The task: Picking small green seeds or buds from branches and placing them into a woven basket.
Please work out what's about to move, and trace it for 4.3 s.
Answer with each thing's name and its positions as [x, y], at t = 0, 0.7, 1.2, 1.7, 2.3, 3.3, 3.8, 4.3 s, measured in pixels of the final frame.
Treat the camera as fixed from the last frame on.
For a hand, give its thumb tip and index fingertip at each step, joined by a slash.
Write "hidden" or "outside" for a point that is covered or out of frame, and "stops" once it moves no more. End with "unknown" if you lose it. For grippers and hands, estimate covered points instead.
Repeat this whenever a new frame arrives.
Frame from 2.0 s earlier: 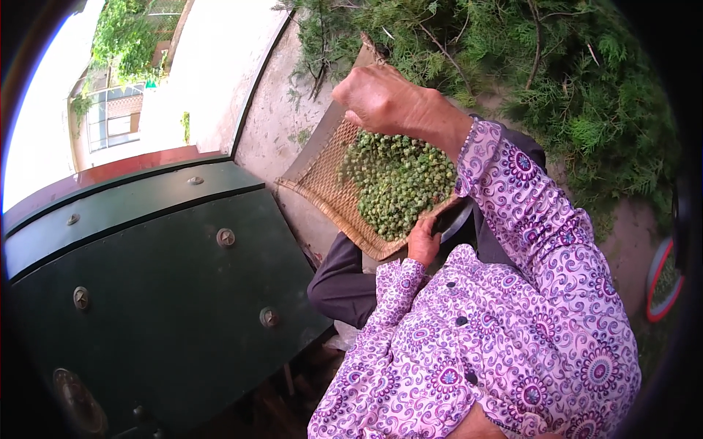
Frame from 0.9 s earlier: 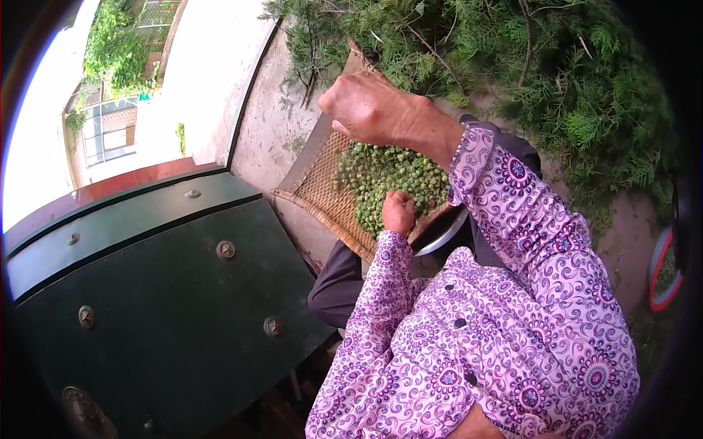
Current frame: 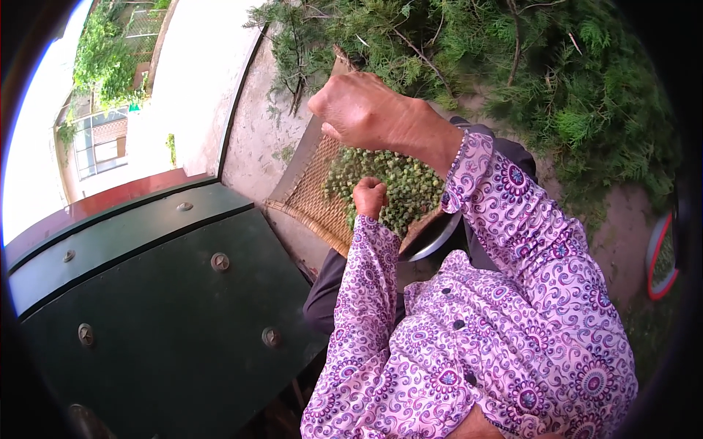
small green cypress sprig: hidden hidden hidden [346, 175] [332, 199] hidden hidden hidden
left hand: [385, 183]/[384, 182] [421, 160]/[414, 148] [394, 167]/[393, 169] [341, 180]/[338, 175] [317, 200]/[314, 195] [362, 222]/[360, 215] [353, 214]/[353, 213] [349, 196]/[346, 193]
right hand: [332, 122]/[336, 116] [332, 117]/[337, 108] [333, 111]/[338, 101] [335, 152]/[332, 140] [330, 182]/[330, 179] [340, 157]/[346, 160] [341, 154]/[346, 154] [341, 160]/[342, 159]

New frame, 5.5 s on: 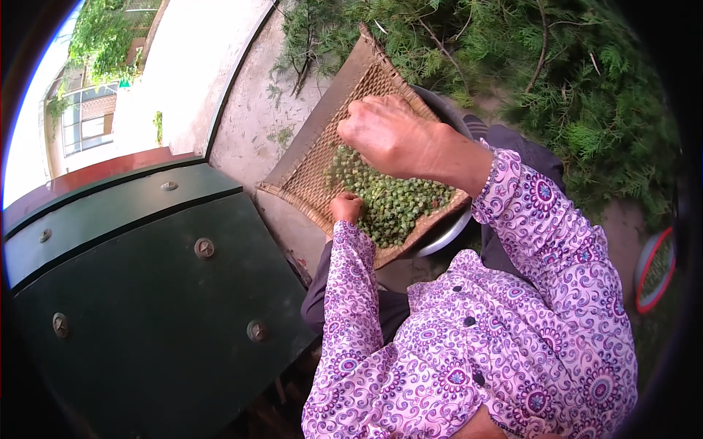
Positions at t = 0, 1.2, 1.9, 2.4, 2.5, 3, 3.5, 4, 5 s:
left hand: [361, 198]/[358, 197] [426, 220]/[426, 213] [393, 164]/[392, 157] [375, 177]/[376, 176] [370, 178]/[370, 179] [383, 169]/[378, 163] [394, 167]/[389, 160] [370, 184]/[368, 186] [362, 161]/[366, 159]
right hand: [372, 138]/[373, 136] [367, 129]/[367, 121] [364, 127]/[361, 123] [369, 129]/[366, 128] [371, 129]/[368, 127] [368, 133]/[365, 129] [370, 135]/[367, 131] [362, 131]/[361, 125] [326, 60]/[335, 54]

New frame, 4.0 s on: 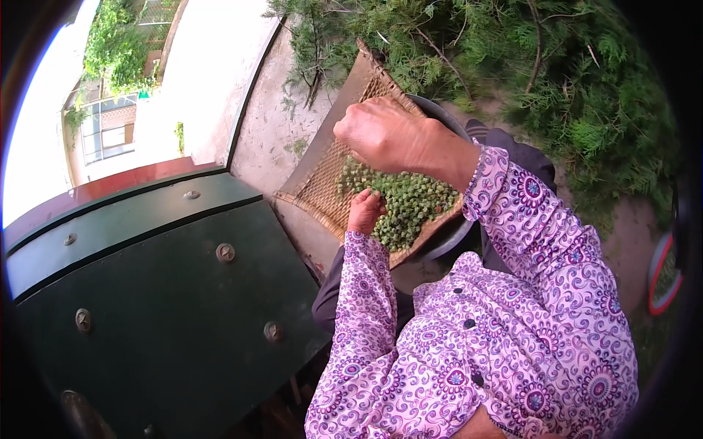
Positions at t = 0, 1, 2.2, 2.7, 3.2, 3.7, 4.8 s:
left hand: [379, 193]/[377, 194] [367, 171]/[371, 169] [244, 266]/[252, 255] [238, 250]/[246, 240] [234, 254]/[242, 244] stops
right hand: [359, 143]/[358, 137] [320, 80]/[329, 73] [422, 167]/[407, 131] [449, 194]/[438, 190] [421, 175]/[417, 159] [428, 157]/[431, 155] [393, 148]/[390, 145]

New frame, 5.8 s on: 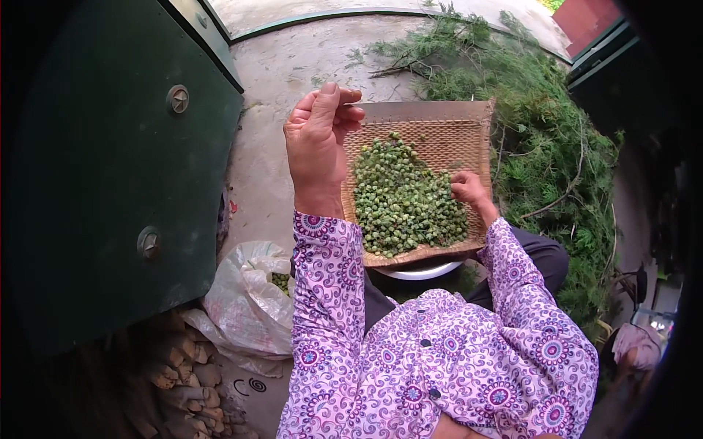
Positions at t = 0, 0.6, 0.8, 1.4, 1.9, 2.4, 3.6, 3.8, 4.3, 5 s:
right hand: [451, 185]/[451, 182] [438, 193]/[440, 195] [443, 186]/[443, 186] [459, 163]/[457, 163] [424, 169]/[429, 160] [427, 168]/[429, 165] [437, 240]/[441, 224] [429, 218]/[442, 202] [384, 213]/[393, 183] [410, 192]/[408, 182]

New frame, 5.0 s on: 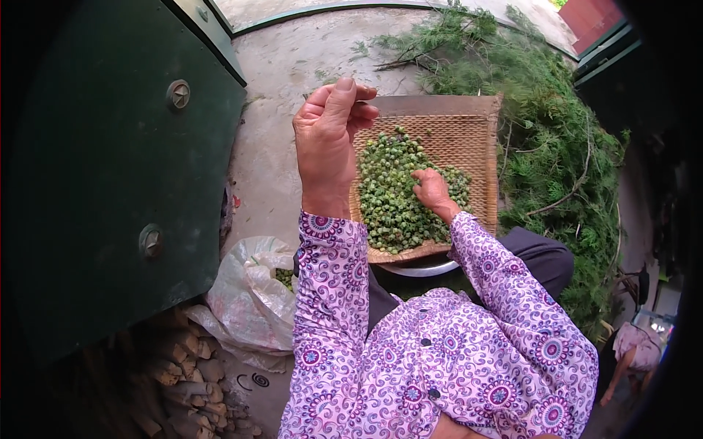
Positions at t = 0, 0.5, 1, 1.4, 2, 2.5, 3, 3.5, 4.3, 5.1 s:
small green seed with stem: hidden hidden hidden hidden [460, 175] [470, 176] [445, 158] [409, 134] [395, 127] [391, 126]
right hand: [417, 186]/[415, 176] [427, 182]/[428, 184] [424, 189]/[425, 187] [418, 184]/[419, 181] [462, 179]/[462, 179] [478, 179]/[478, 175] [483, 200]/[482, 197] [438, 246]/[438, 243] [439, 225]/[442, 225] [507, 194]/[506, 195]

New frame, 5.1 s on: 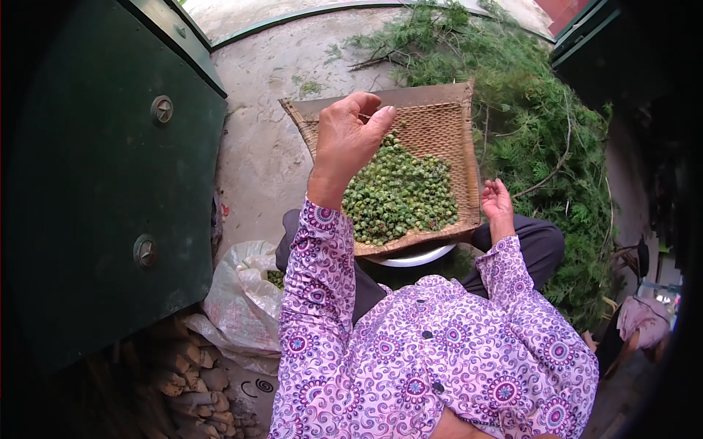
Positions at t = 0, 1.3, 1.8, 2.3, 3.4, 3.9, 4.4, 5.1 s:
left hand: [392, 108]/[381, 104] [394, 111]/[381, 105] [393, 114]/[381, 106] [394, 115]/[382, 106] [416, 180]/[406, 161] [411, 221]/[402, 216] [353, 162]/[340, 152] [374, 168]/[360, 149]
right hand: [493, 178]/[492, 179] [408, 196]/[411, 195] [402, 195]/[404, 197] [411, 207]/[413, 202] [419, 203]/[417, 205] [418, 247]/[413, 239] [501, 149]/[503, 148] [508, 121]/[508, 118]

